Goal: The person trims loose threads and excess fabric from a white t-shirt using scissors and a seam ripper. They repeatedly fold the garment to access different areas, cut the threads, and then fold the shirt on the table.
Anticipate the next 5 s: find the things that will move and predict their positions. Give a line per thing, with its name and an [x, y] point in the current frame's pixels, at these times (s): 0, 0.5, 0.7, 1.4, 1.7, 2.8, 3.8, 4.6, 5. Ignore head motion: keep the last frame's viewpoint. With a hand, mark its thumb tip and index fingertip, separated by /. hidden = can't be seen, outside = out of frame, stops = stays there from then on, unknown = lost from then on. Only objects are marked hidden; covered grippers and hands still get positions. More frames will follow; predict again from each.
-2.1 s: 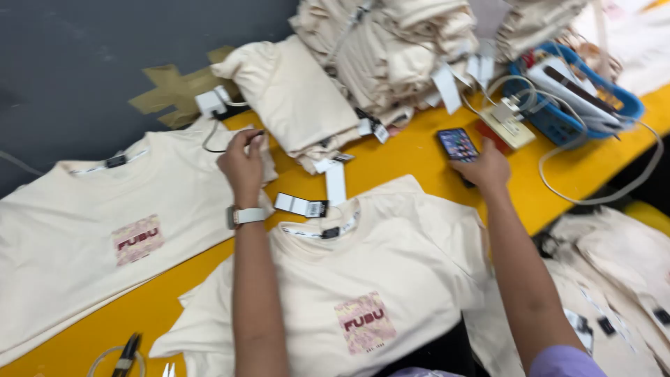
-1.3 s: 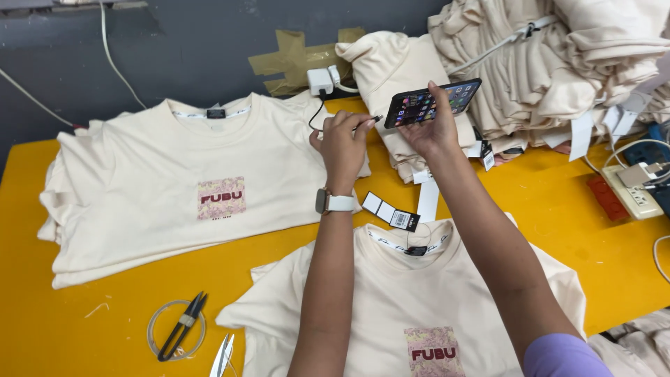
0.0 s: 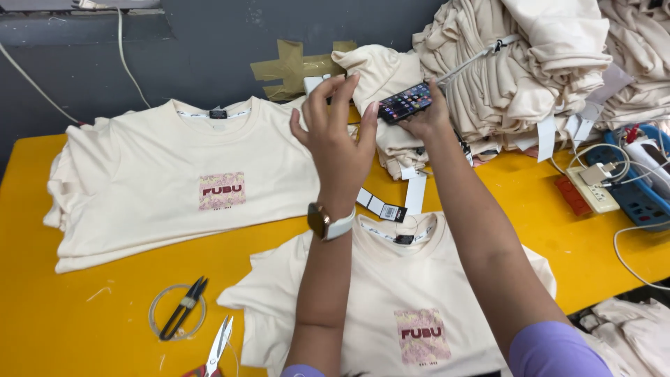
black smartphone: [406, 102] [415, 104] [409, 102] [378, 121] [339, 158] [357, 167] stops
cream FUBU t-shirt with tags: [408, 295] [408, 295] [408, 295] [408, 295] [408, 295] [411, 281] [417, 281] [417, 289] [409, 289]
left hand: [375, 104]/[355, 76] [314, 313]/[310, 276] [250, 355]/[237, 326] [235, 369]/[208, 348] [232, 372]/[208, 350] [258, 292]/[244, 286] [330, 268]/[328, 256] [322, 332]/[328, 309] [286, 276]/[291, 261]
right hand: [433, 72]/[410, 89] [463, 153]/[460, 137] [440, 124]/[427, 91] [366, 135]/[369, 100] [325, 168]/[338, 140] [307, 344]/[308, 270] [385, 353]/[382, 349] [423, 348]/[419, 317] [471, 234]/[469, 228]

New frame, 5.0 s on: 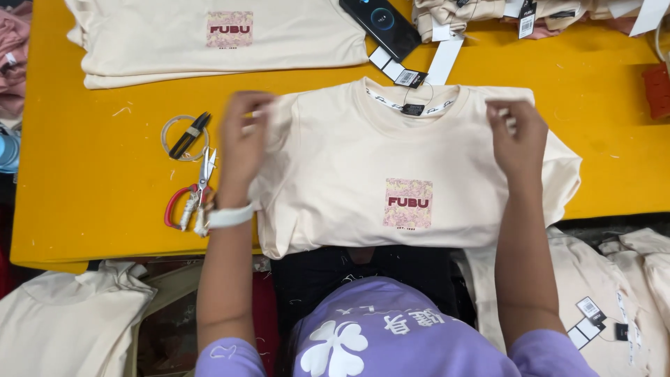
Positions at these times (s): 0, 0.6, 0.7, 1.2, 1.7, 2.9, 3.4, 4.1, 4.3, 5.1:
cream FUBU t-shirt with tags: [408, 170] [407, 172] [407, 173] [402, 176] [402, 176] [392, 166] [390, 169] [387, 163] [382, 163] [382, 163]
left hand: [266, 113]/[272, 98] [347, 79]/[356, 81] [350, 79]/[356, 80] [351, 80]/[350, 80] [349, 84]/[348, 83] [415, 134]/[409, 143] [381, 159]/[387, 141] [425, 204]/[424, 191] [410, 195]/[419, 183] [376, 192]/[374, 155]
right hand: [490, 113]/[489, 105] [479, 76]/[466, 84] [480, 76]/[467, 85] [473, 96]/[465, 82] [484, 92]/[481, 73] [561, 175]/[545, 157] [487, 178]/[483, 161] [518, 233]/[517, 230] [528, 231]/[508, 213] [537, 208]/[521, 187]

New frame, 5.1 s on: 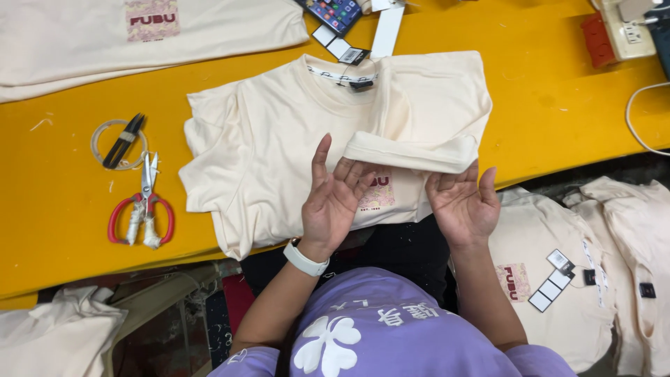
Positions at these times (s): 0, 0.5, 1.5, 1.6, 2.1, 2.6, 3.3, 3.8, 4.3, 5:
red-handled scissors: [144, 199] [144, 199] [144, 199] [144, 199] [144, 199] [144, 199] [260, 195] [346, 170] [331, 168] [340, 159]
left hand: [331, 176]/[325, 138] [329, 182]/[318, 144] [347, 190]/[347, 173] [348, 195]/[351, 179] [350, 198]/[355, 183] [181, 207]/[177, 188] [284, 213]/[272, 194] [354, 183]/[350, 171] [339, 185]/[335, 160] [346, 179]/[341, 153]
right hand: [495, 172]/[477, 153] [490, 170]/[457, 145] [487, 176]/[452, 161] [474, 182]/[437, 148] [445, 189]/[420, 136] [450, 141]/[476, 99] [389, 163]/[409, 139] [380, 175]/[392, 150] [375, 176]/[388, 146] [369, 179]/[380, 150]

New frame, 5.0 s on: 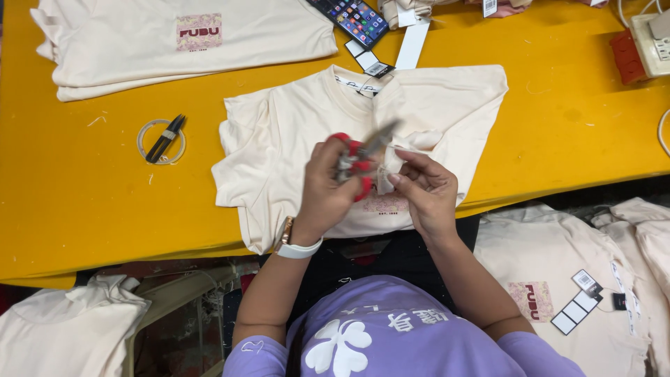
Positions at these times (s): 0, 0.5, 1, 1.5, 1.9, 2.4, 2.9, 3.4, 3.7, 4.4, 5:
red-handled scissors: [359, 158] [327, 163] [336, 186] [342, 185] [354, 188] [371, 194] [374, 194] [371, 196] [375, 194] [376, 197] [357, 163]
left hand: [364, 177]/[361, 151] [355, 166]/[341, 148] [318, 205]/[327, 180] [317, 202]/[331, 183] [347, 216]/[346, 192] [361, 221]/[363, 194] [364, 223]/[369, 197] [363, 224]/[365, 197] [365, 227]/[368, 197] [366, 224]/[370, 206] [374, 185]/[372, 157]
right hand: [386, 179]/[398, 153] [389, 182]/[399, 152] [390, 182]/[398, 151] [388, 180]/[397, 149] [401, 172]/[417, 139] [401, 179]/[422, 141] [399, 179]/[421, 144] [399, 177]/[422, 138] [400, 179]/[422, 141] [400, 176]/[422, 140] [429, 164]/[435, 139]

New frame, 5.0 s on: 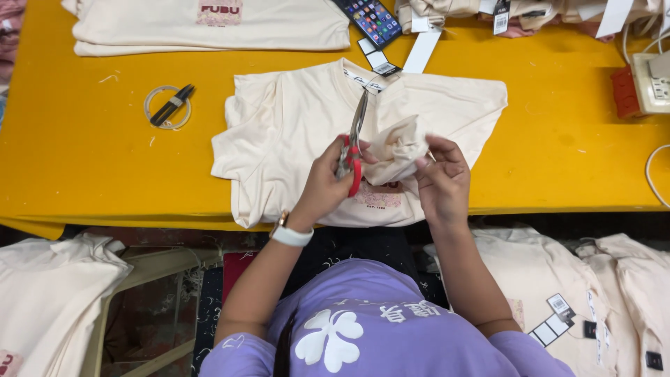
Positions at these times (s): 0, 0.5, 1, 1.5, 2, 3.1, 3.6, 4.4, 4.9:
red-handled scissors: [353, 150] [376, 142] [374, 159] [366, 147] [341, 160] [341, 195] [354, 208] [358, 206] [361, 207]
left hand: [367, 172]/[368, 144] [373, 161]/[378, 138] [383, 176]/[381, 154] [365, 168]/[370, 148] [362, 181]/[355, 169] [355, 209]/[344, 190] [345, 232]/[345, 216] [350, 231]/[352, 213] [352, 231]/[353, 214]
right hand: [422, 162]/[431, 139] [497, 138]/[502, 105] [409, 166]/[410, 157] [431, 152]/[439, 126] [411, 154]/[429, 111] [391, 179]/[407, 144] [386, 185]/[412, 150] [385, 186]/[411, 153] [382, 188]/[408, 154]

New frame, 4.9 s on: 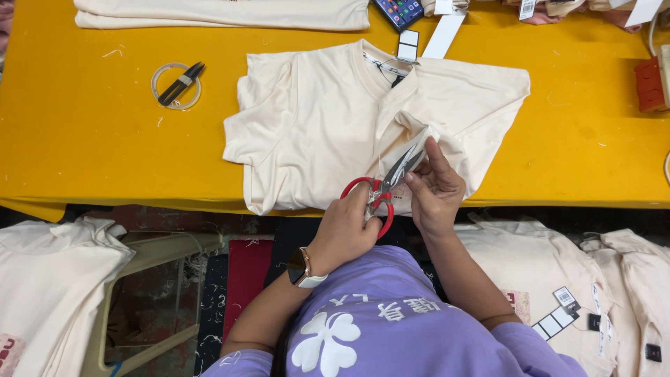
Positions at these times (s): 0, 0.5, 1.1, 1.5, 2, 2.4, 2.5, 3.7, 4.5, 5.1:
red-handled scissors: [380, 193] [368, 187] [379, 150] [383, 147] [373, 162] [362, 179] [355, 186] [379, 192] [380, 196] [380, 199]
left hand: [370, 218]/[372, 200] [372, 211]/[368, 187] [405, 173]/[389, 142] [401, 168]/[394, 141] [387, 178]/[380, 157] [373, 195]/[370, 173] [363, 204]/[360, 180] [370, 220]/[372, 199] [371, 223]/[373, 207] [370, 225]/[373, 210]
right hand: [403, 174]/[432, 140] [412, 173]/[431, 144] [407, 178]/[430, 143] [407, 178]/[430, 144] [413, 170]/[419, 153] [403, 172]/[419, 143] [407, 169]/[424, 141] [406, 176]/[432, 142] [414, 175]/[433, 147] [416, 178]/[433, 150]

